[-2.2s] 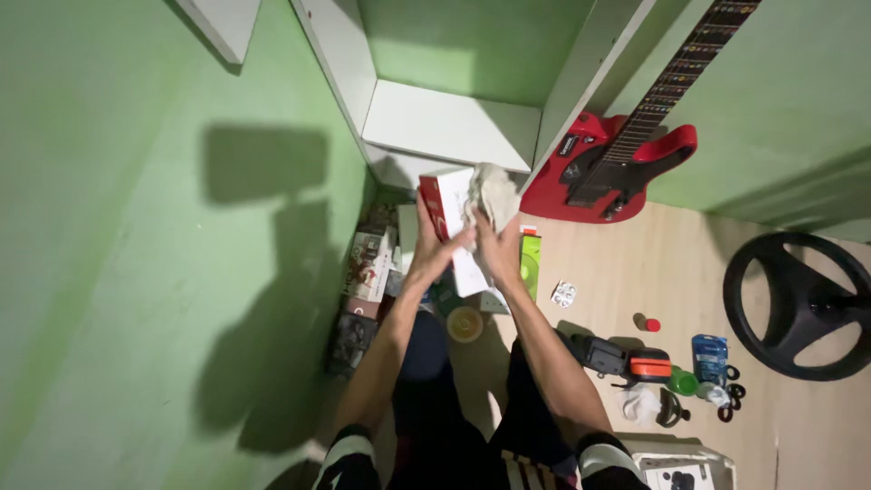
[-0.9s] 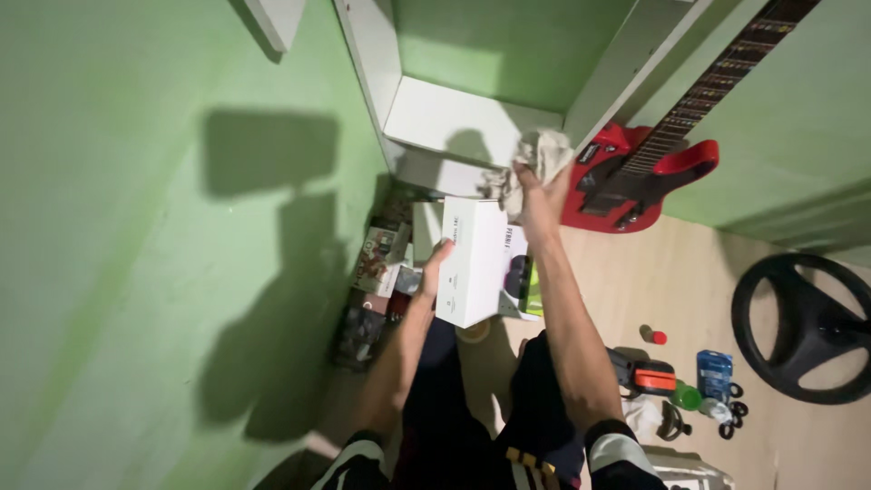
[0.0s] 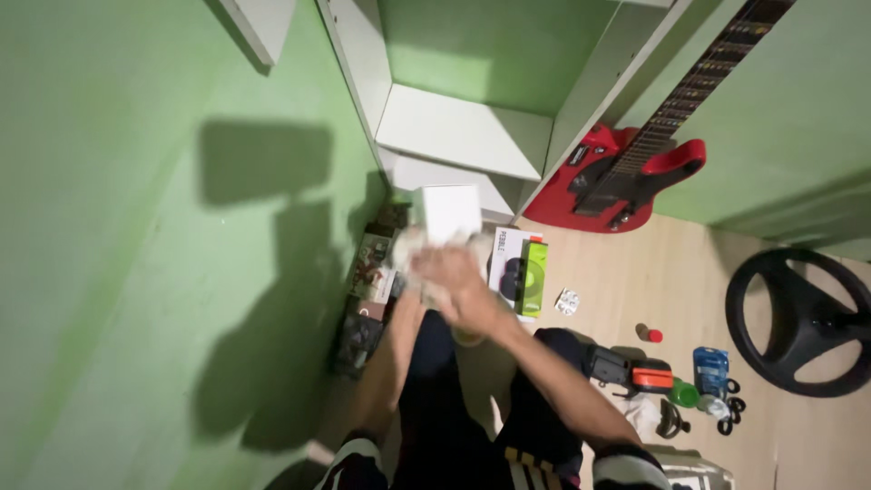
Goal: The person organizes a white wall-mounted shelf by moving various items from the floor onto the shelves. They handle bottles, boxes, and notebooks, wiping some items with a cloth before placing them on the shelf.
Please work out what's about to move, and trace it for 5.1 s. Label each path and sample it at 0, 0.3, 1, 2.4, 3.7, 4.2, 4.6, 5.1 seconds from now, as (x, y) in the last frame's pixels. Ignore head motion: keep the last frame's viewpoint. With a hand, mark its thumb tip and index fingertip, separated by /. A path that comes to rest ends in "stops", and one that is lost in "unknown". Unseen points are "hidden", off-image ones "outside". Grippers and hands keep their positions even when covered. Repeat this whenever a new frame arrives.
red and white Redmi 14C box: (452, 229) (451, 250) (463, 261) (463, 241) (446, 218) (478, 260) (460, 233) (471, 230)
crumpled off-white cloth: (433, 255) (494, 217) (482, 199) (492, 183) (481, 244) (498, 180) (500, 245) (516, 217)
left hand: (426, 243)/(451, 231) (427, 234)/(450, 227) (448, 241)/(467, 239) (431, 243)/(454, 245) (430, 230)/(459, 225) (461, 268)/(473, 249) (420, 237)/(432, 223) (432, 231)/(453, 218)
right hand: (428, 281)/(414, 273) (503, 224)/(496, 200) (481, 220)/(478, 191) (499, 209)/(494, 181) (465, 273)/(453, 253) (512, 174)/(501, 155) (481, 242)/(494, 202) (510, 216)/(506, 193)

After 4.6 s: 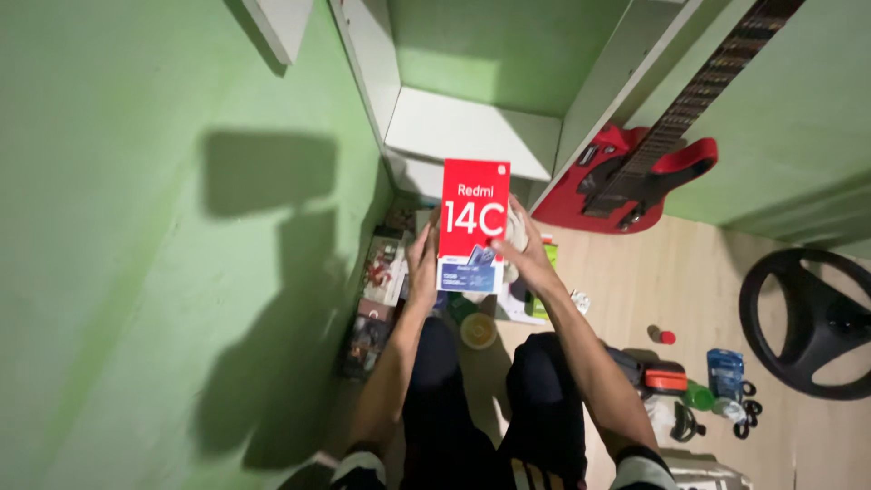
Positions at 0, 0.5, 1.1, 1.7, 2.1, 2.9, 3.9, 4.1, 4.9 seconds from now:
red and white Redmi 14C box: (474, 226) (483, 225) (454, 139) (436, 63) (415, 17) (405, 12) (393, 64) (404, 60) (409, 79)
crumpled off-white cloth: (514, 238) (531, 210) (475, 230) (471, 119) (451, 91) (442, 72) (483, 150) (502, 161) (547, 232)
left hand: (433, 229)/(444, 215) (446, 223)/(467, 211) (448, 171)/(422, 144) (415, 154)/(380, 118) (396, 186)/(385, 162) (399, 194)/(393, 176) (411, 150)/(423, 117) (416, 135)/(420, 113) (405, 208)/(390, 194)
right hand: (495, 235)/(509, 194) (526, 209)/(522, 185) (478, 196)/(488, 169) (452, 111)/(460, 75) (428, 57)/(438, 31) (414, 51)/(424, 32) (470, 120)/(481, 118) (492, 147)/(509, 136) (550, 226)/(550, 215)

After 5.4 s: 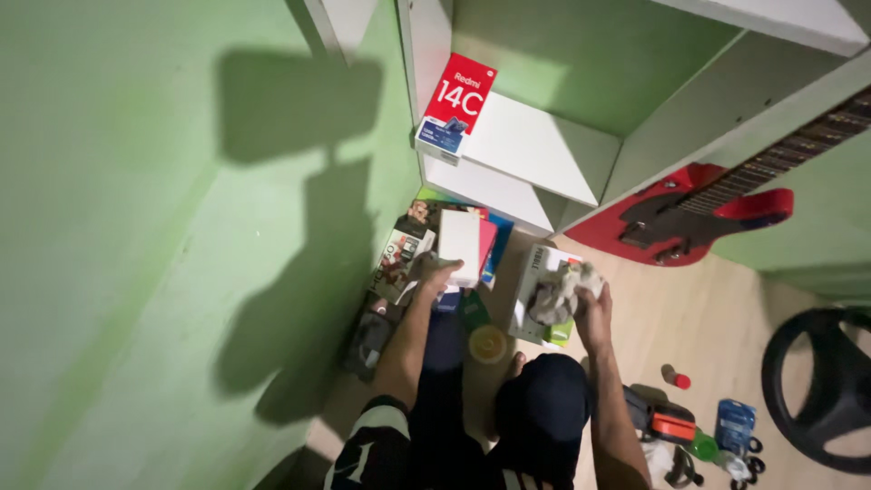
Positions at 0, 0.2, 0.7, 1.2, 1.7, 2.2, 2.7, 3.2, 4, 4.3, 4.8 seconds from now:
crumpled off-white cloth: (565, 293) (556, 264) (501, 243) (522, 208) (487, 247) (532, 233) (512, 227) (529, 216) (553, 274) (551, 245) (524, 225)
white Huawei phone box: (459, 248) (461, 252) (510, 257) (517, 262) (518, 233) (506, 251) (496, 263) (520, 299) (489, 240) (516, 268) (509, 265)
left hand: (465, 257)/(451, 253) (464, 259)/(466, 259) (491, 284)/(486, 247) (497, 286)/(487, 242) (501, 282)/(485, 235) (483, 243)/(483, 222) (475, 247)/(490, 245) (500, 280)/(511, 268) (455, 236)/(471, 235) (497, 249)/(494, 224) (501, 249)/(490, 214)
right hand: (578, 289)/(583, 269) (573, 267)/(578, 238) (490, 265)/(490, 235) (520, 232)/(523, 210) (499, 264)/(492, 240) (510, 267)/(528, 239) (512, 250)/(515, 234) (525, 222)/(525, 207) (553, 275)/(554, 253) (516, 256)/(538, 231) (511, 247)/(520, 218)

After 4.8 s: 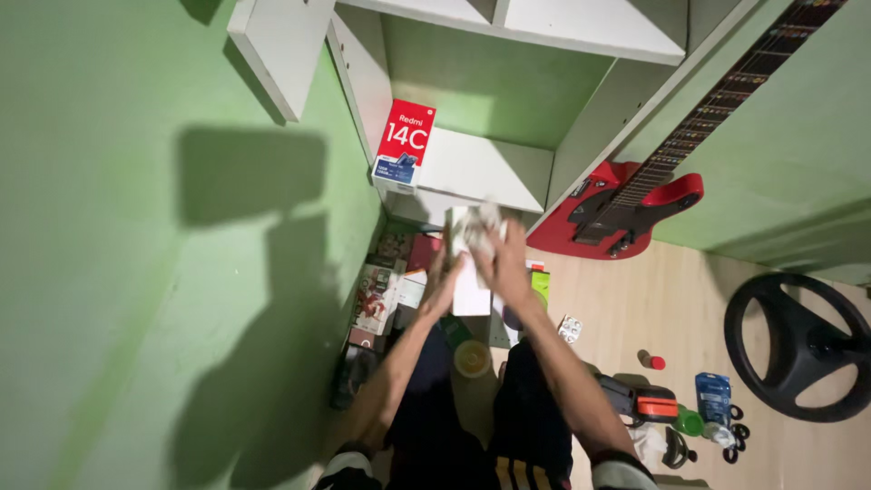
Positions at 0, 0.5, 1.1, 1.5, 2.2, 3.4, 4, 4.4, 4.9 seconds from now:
crumpled off-white cloth: (480, 229) (464, 245) (446, 273) (495, 232) (475, 218) (527, 211) (496, 186) (468, 222) (509, 254)
white Huawei phone box: (470, 264) (446, 243) (455, 253) (469, 273) (473, 268) (475, 256) (473, 265) (473, 264) (447, 228)
left hand: (465, 255)/(451, 225) (416, 245)/(452, 237) (420, 257)/(446, 249) (433, 263)/(458, 249) (442, 249)/(464, 247) (464, 245)/(472, 234) (471, 261)/(470, 234) (488, 279)/(461, 222) (448, 235)/(438, 211)
right hand: (472, 250)/(476, 224) (465, 272)/(465, 245) (429, 299)/(433, 270) (498, 205)/(486, 214) (462, 221)/(474, 212) (520, 208)/(526, 209) (488, 187)/(497, 187) (454, 227)/(472, 218) (517, 254)/(520, 244)

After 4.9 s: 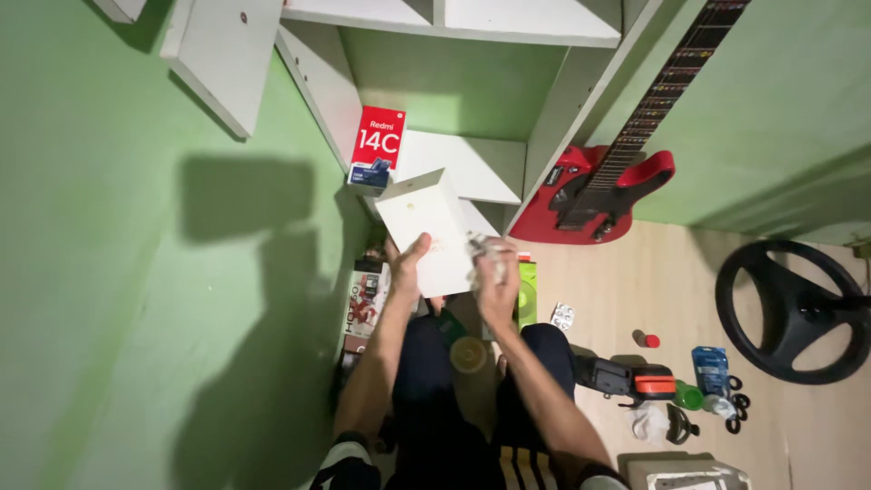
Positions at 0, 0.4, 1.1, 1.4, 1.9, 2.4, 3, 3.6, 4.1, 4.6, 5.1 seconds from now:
crumpled off-white cloth: (486, 255) (485, 275) (501, 255) (455, 244) (406, 168) (481, 216) (548, 269) (537, 295) (528, 273) (492, 268) (474, 252)
white Huawei phone box: (429, 234) (441, 213) (456, 246) (415, 202) (358, 132) (370, 131) stops
illustrated HOT 50 phone box: (363, 304) (363, 304) (363, 304) (363, 304) (363, 304) (363, 304) (363, 304) (363, 304) (363, 304) (362, 297) (417, 267)
left hand: (425, 241)/(416, 219) (425, 217)/(441, 203) (456, 234)/(445, 215) (398, 201)/(386, 192) (374, 208)/(380, 177) (382, 177)/(380, 161) (435, 257)/(434, 242) (461, 308)/(456, 300) (354, 311)/(350, 310) (358, 292)/(370, 291) (391, 265)/(372, 251)
right hand: (493, 254)/(496, 244) (490, 263)/(492, 247) (480, 258)/(496, 218) (429, 239)/(437, 212) (396, 146)/(403, 138) (474, 206)/(472, 194) (535, 257)/(539, 250) (515, 300)/(538, 303) (511, 268)/(519, 247) (485, 249)/(479, 243) (464, 264)/(480, 227)

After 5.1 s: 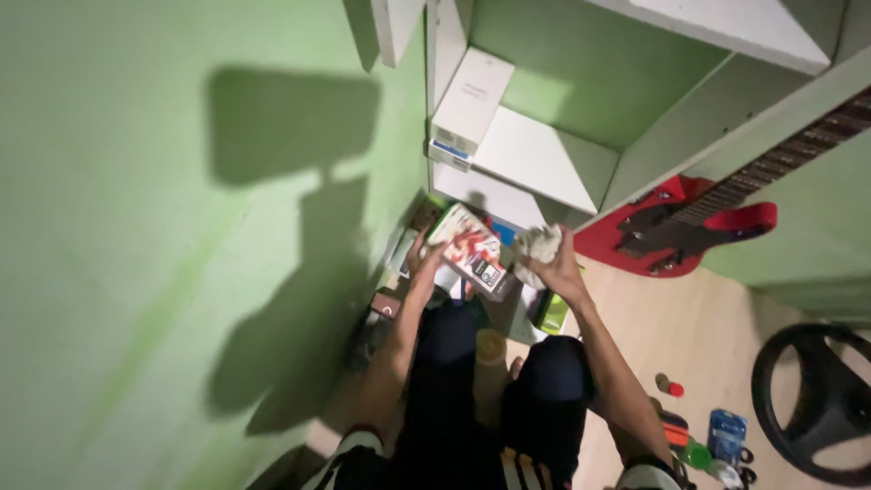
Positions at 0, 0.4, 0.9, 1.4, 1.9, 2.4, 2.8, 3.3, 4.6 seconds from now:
crumpled off-white cloth: (536, 252) (486, 269) (503, 214) (484, 257) (494, 252) (529, 266) (502, 276) (483, 266) (530, 203)
illustrated HOT 50 phone box: (472, 250) (485, 242) (497, 262) (499, 248) (509, 244) (492, 234) (494, 219) (492, 219) (489, 263)
left hand: (448, 242)/(431, 222) (465, 212)/(460, 197) (467, 202)/(474, 196) (471, 203)/(479, 200) (485, 192)/(491, 191) (470, 179)/(478, 182) (472, 196)/(489, 205) (472, 205)/(485, 211) (471, 235)/(496, 226)
right hand: (523, 261)/(549, 228) (468, 290)/(480, 251) (490, 250)/(494, 220) (482, 284)/(481, 265) (490, 285)/(491, 265) (513, 280)/(530, 258) (499, 277)/(504, 265) (488, 285)/(489, 267) (538, 212)/(544, 183)

